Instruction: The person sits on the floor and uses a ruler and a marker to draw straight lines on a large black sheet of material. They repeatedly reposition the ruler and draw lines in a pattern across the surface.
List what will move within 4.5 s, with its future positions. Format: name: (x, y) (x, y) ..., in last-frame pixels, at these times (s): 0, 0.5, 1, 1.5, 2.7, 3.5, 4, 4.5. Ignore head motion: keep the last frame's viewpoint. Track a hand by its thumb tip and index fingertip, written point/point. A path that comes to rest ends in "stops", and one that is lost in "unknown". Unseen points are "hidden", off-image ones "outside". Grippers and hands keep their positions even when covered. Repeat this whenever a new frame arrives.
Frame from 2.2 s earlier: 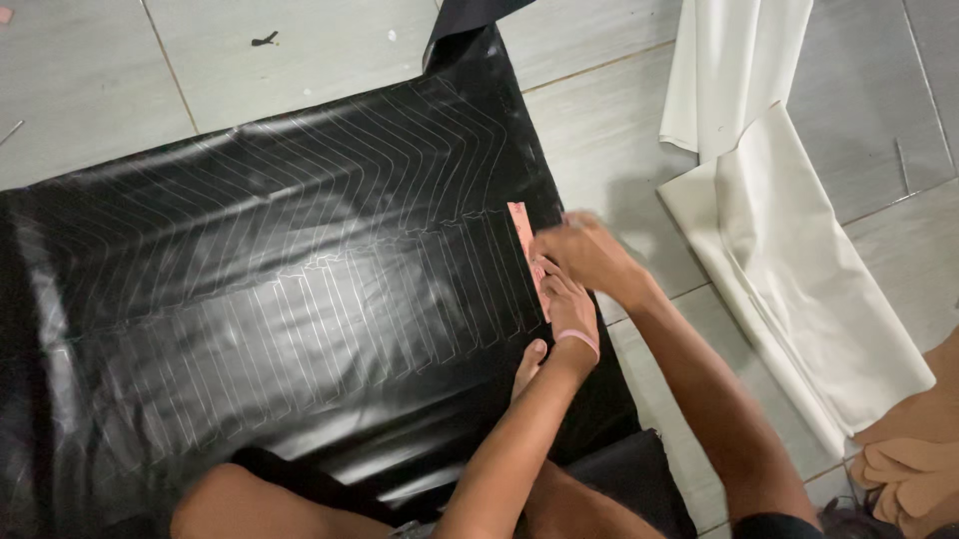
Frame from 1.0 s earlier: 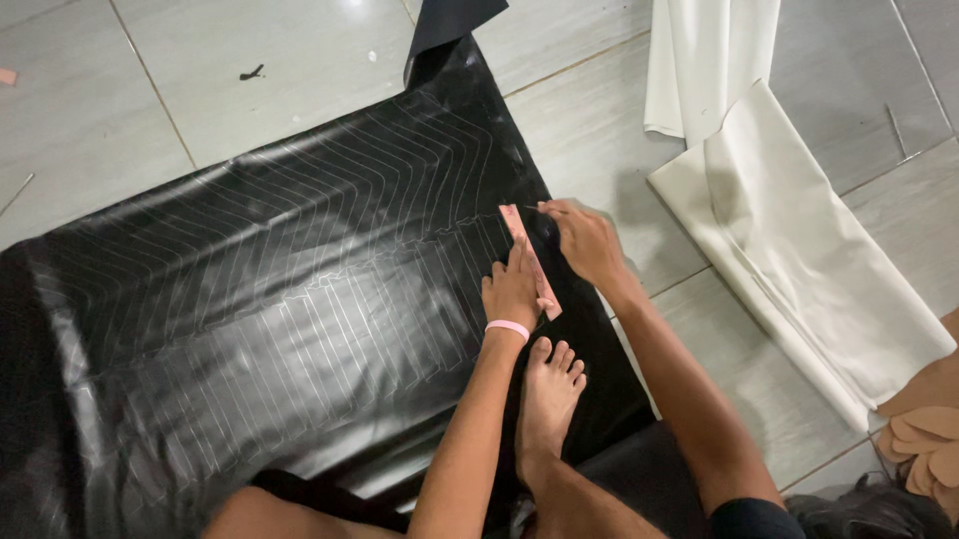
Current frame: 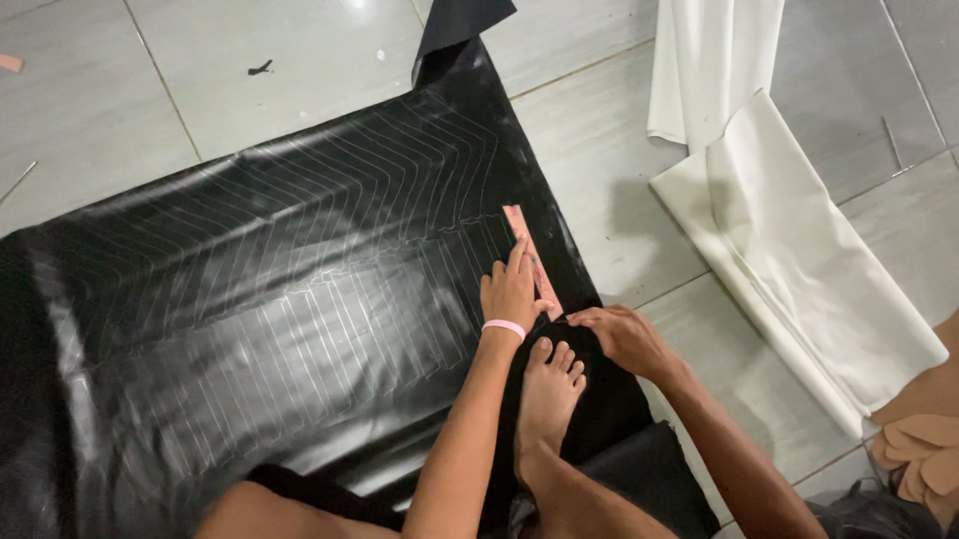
pink strip ruler: (533, 262) (531, 262) (426, 328) (367, 466) stops
thin marker pen: (571, 317) (542, 259) hidden hidden hidden hidden hidden (553, 331)
left hand: (550, 307)/(526, 258) (546, 309)/(524, 244) (453, 359)/(432, 312) (191, 486)/(145, 479) (310, 450)/(301, 411) (387, 417)/(386, 370) (422, 390)/(417, 346) (418, 391)/(411, 348)
right hand: (593, 323)/(578, 323) (571, 260)/(557, 257) (577, 305)/(574, 308) (496, 341)/(495, 333) (488, 343)/(486, 333) (484, 335)/(479, 328) (470, 360)/(452, 341) (489, 340)/(483, 314)

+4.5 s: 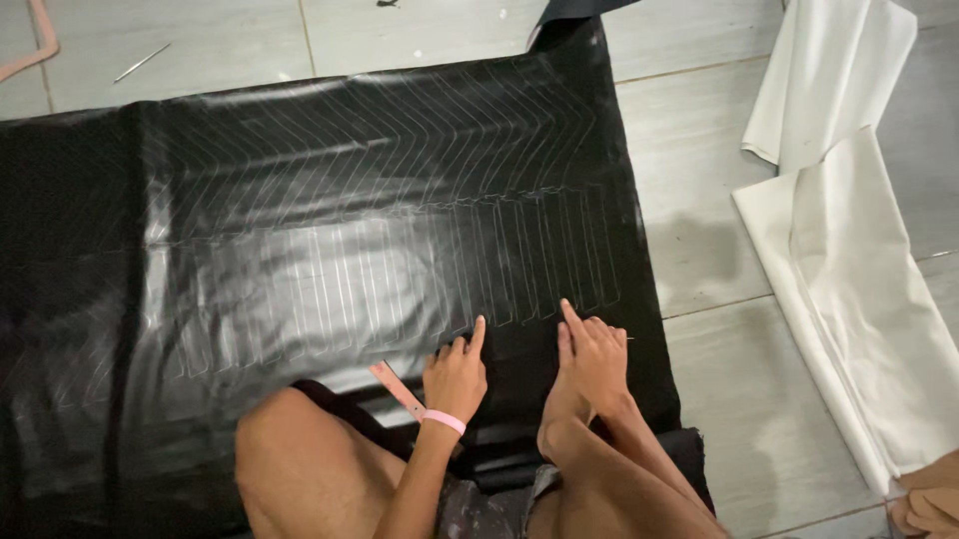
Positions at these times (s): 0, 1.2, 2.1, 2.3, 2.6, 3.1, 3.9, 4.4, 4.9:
pink strip ruler: (405, 397) (467, 350) (454, 253) (455, 252) (450, 248) (466, 224) outside (223, 307) (256, 260)
thin marker pen: (629, 338) hidden hidden hidden hidden hidden hidden (693, 333) hidden
left hand: (475, 361)/(478, 317) (468, 382)/(461, 358) (463, 264)/(446, 255) (462, 258)/(445, 250) (457, 255)/(438, 244) (480, 238)/(462, 225) outside (171, 305)/(168, 288) outside
right hand: (559, 330)/(560, 303) (600, 296)/(621, 265) (465, 31)/outside (501, 127)/(497, 95) (568, 263)/(568, 247) (541, 291)/(540, 289) (588, 293)/(589, 275) (632, 313)/(638, 291) (636, 292)/(646, 278)

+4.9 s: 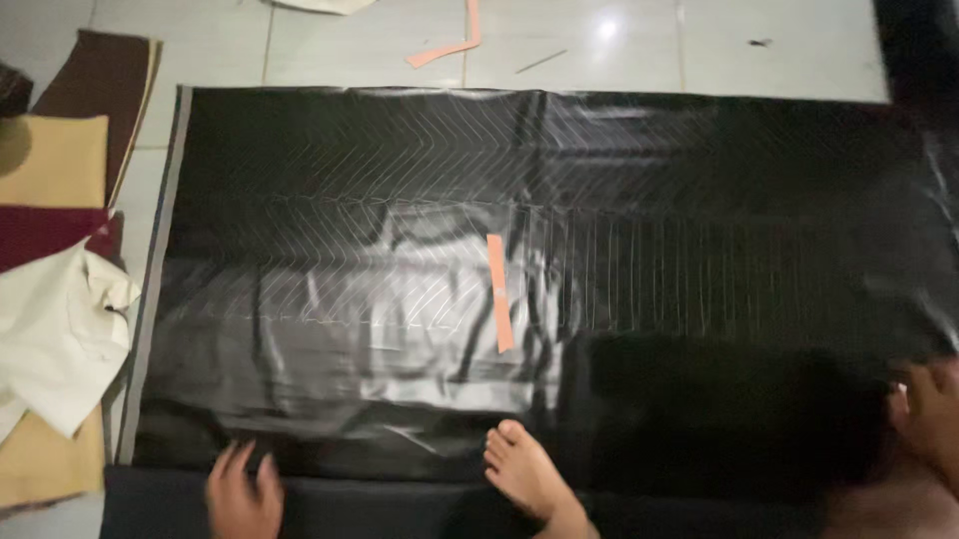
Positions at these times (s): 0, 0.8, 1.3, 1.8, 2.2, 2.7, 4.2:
pink strip ruler: (499, 292) (387, 261) (410, 288) (354, 378) (368, 364) (373, 369) (223, 388)
thin marker pen: hidden hidden (408, 443) (392, 460) (379, 474) (362, 492) hidden
left hand: (279, 448)/(264, 432) (354, 497)/(370, 476) outside/(326, 529) outside/(360, 534) outside outside (136, 461)/(114, 419)
right hand: (887, 368)/(903, 356) (339, 344)/(364, 285) (328, 411)/(366, 378) (240, 512)/(240, 485) (315, 483)/(339, 451) (283, 473)/(301, 432) (148, 500)/(135, 445)

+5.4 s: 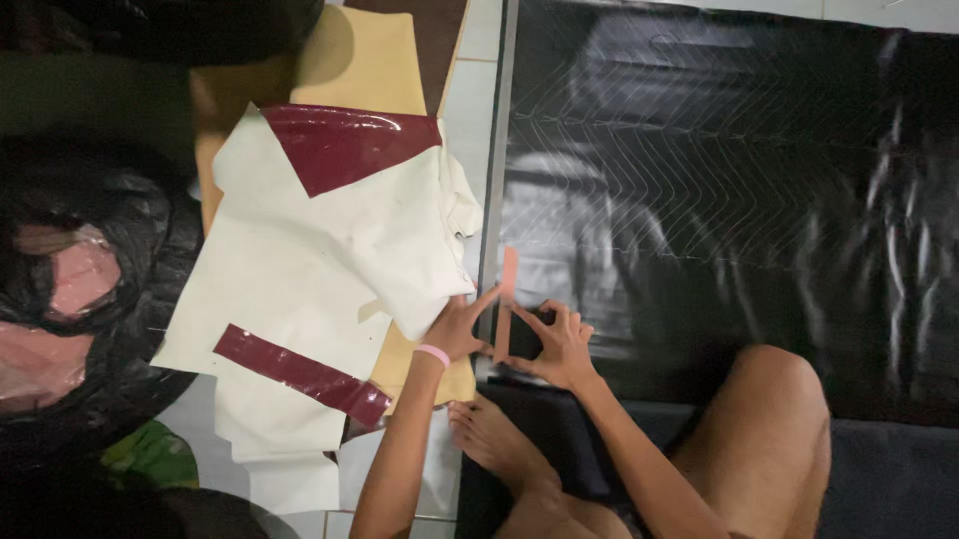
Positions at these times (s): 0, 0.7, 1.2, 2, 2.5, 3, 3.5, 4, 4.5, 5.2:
pink strip ruler: (505, 305) (506, 299) (505, 302) (504, 295) (514, 285) (510, 295) (507, 304) stops
thin marker pen: hidden hidden hidden hidden hidden hidden (526, 250) (515, 306) (504, 360) (519, 308)
left hand: (487, 349)/(499, 283) (488, 348)/(500, 283) (487, 349)/(501, 286) (505, 314)/(505, 295) (522, 315)/(501, 311) (529, 312)/(527, 293) (502, 327)/(507, 278) (496, 346)/(508, 269) stops
right hand: (509, 366)/(518, 307) (507, 359)/(516, 305) (508, 363)/(518, 310) (513, 357)/(520, 309) (500, 342)/(495, 341) (531, 277)/(518, 270) (537, 250)/(527, 246) (526, 364)/(507, 361) (538, 372)/(514, 362) (533, 308)/(525, 306)

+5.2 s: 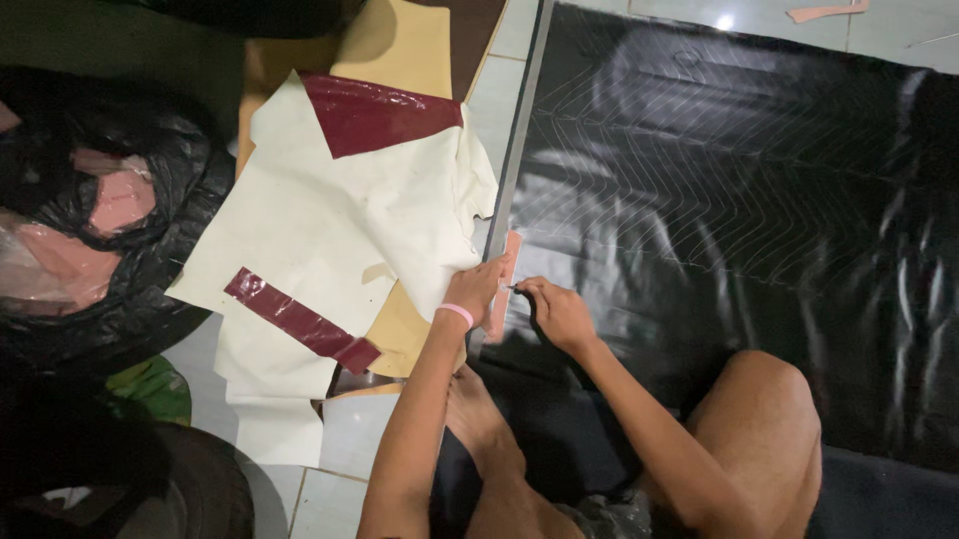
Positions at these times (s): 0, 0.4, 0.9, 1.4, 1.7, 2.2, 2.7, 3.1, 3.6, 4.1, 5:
pink strip ruler: (503, 286) (505, 285) (523, 306) (521, 339) (530, 335) (529, 346) (531, 330) (532, 338) (534, 340) (532, 336) (528, 304)
thin marker pen: (517, 287) (566, 294) hidden hidden hidden hidden hidden hidden hidden hidden hidden
left hand: (490, 323)/(507, 255) (497, 330)/(512, 271) (440, 332)/(427, 295) (419, 367)/(389, 370) (372, 171)/(397, 142) (364, 92)/(426, 74) (349, 49)/(410, 35) (507, 372)/(499, 332) (522, 381)/(529, 327) (519, 362)/(531, 323) (547, 329)/(530, 304)
right hand: (530, 288)/(523, 287) (577, 295)/(568, 295) (524, 364)/(541, 313) (526, 382)/(543, 336) (524, 388)/(545, 337) (529, 408)/(539, 348) (526, 404)/(542, 344) (532, 401)/(544, 339) (534, 403)/(546, 342) (530, 398)/(543, 337) (518, 368)/(513, 370)

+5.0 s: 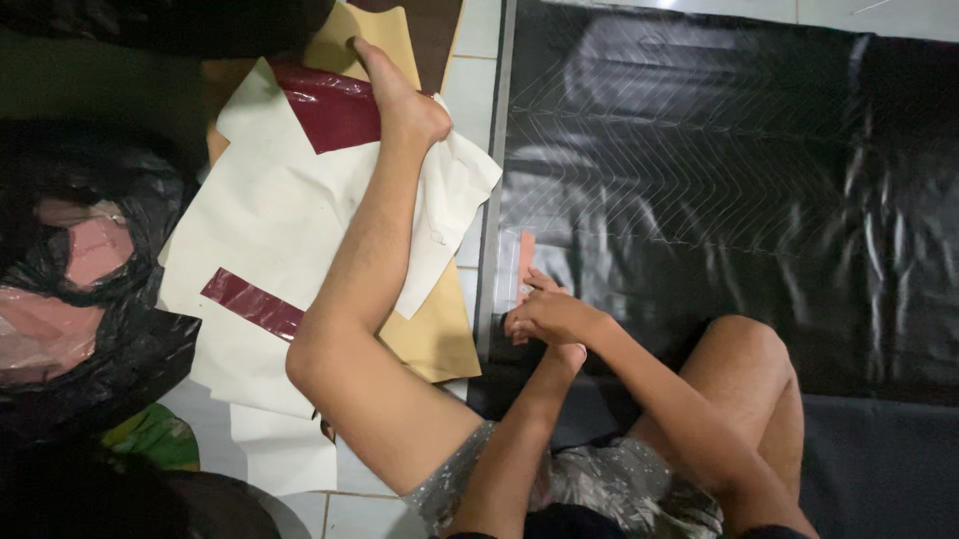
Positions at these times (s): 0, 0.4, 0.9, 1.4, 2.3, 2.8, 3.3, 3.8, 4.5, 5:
pink strip ruler: (524, 279) (531, 280) (527, 305) (529, 298) (525, 304) (525, 309) (537, 313) (540, 297) stops
thin marker pen: hidden hidden hidden (551, 248) (541, 342) (533, 311) hidden hidden hidden hidden
left hand: (543, 300)/(526, 279) (541, 298)/(525, 305) (552, 311)/(541, 306) (520, 345)/(532, 295) (521, 360)/(526, 269) (517, 364)/(523, 274) (518, 347)/(518, 278) (530, 340)/(535, 270) stops
right hand: (519, 331)/(515, 334) (528, 340)/(524, 338) (540, 260)/(534, 263) (561, 248)/(553, 245) (563, 344)/(551, 340) (551, 312)/(542, 311) (541, 341)/(556, 306) (538, 352)/(550, 301) stops

